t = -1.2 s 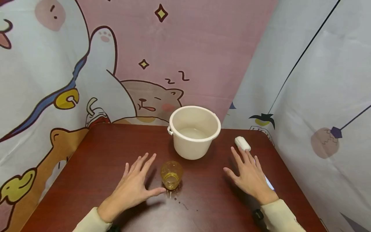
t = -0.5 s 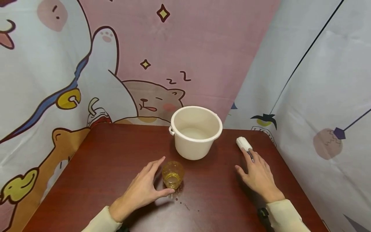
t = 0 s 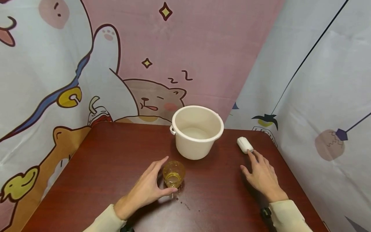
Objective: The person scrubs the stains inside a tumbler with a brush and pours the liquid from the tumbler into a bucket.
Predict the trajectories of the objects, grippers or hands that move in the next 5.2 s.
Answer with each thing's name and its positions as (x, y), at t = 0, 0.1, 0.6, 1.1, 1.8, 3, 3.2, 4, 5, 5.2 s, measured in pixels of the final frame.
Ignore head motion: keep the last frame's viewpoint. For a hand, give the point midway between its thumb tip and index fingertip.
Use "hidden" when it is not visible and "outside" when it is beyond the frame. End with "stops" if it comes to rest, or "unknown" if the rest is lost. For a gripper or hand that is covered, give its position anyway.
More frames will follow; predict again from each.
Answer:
white sponge brush with blue handle: (257, 162) (257, 162) (257, 162) (257, 162) (257, 162) (256, 163) (256, 164) (253, 162) (249, 153) (245, 153)
right hand: (249, 160) (250, 160) (252, 160) (252, 160) (256, 161) (261, 165) (260, 165) (257, 163) (252, 150) (248, 150)

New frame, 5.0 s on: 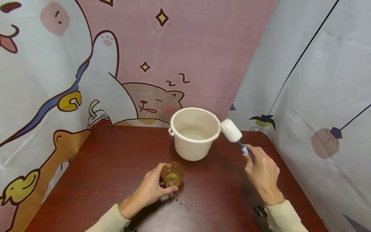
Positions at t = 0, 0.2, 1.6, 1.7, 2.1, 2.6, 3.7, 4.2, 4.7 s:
white sponge brush with blue handle: (246, 152) (242, 152) (204, 164) (203, 162) (191, 159) (182, 161) (181, 160) (181, 157) (178, 157)
right hand: (249, 150) (245, 149) (210, 160) (206, 159) (193, 158) (183, 162) (184, 164) (183, 159) (182, 157)

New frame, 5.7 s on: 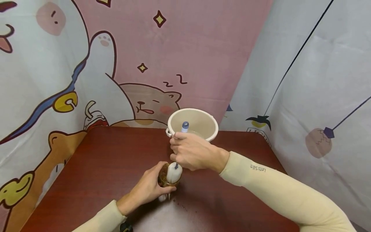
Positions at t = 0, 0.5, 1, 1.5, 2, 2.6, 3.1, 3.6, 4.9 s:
white sponge brush with blue handle: (179, 153) (183, 153) (187, 157) (185, 159) (183, 158) (179, 158) (178, 157) (180, 156) (182, 155)

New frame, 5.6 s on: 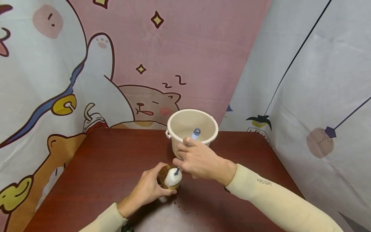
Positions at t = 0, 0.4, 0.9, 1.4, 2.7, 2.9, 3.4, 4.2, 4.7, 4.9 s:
right hand: (188, 164) (183, 163) (181, 163) (181, 160) (182, 158) (183, 158) (187, 160) (187, 163) (188, 164) (189, 166)

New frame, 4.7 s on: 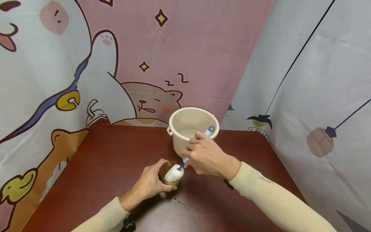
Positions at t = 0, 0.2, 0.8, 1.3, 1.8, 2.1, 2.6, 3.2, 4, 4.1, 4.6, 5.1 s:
white sponge brush with blue handle: (190, 155) (191, 156) (192, 159) (190, 159) (184, 155) (182, 154) (183, 154) (182, 154) (182, 156) (182, 156) (180, 156) (179, 158)
right hand: (189, 161) (190, 162) (188, 164) (187, 162) (187, 156) (185, 154) (186, 155) (185, 156) (187, 162) (186, 161) (183, 158) (180, 160)

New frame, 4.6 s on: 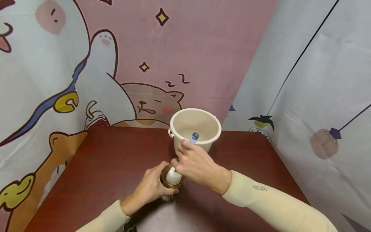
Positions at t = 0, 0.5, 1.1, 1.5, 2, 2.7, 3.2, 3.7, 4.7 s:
white sponge brush with blue handle: (182, 159) (181, 161) (186, 159) (189, 160) (187, 162) (184, 159) (182, 158) (183, 157) (190, 156)

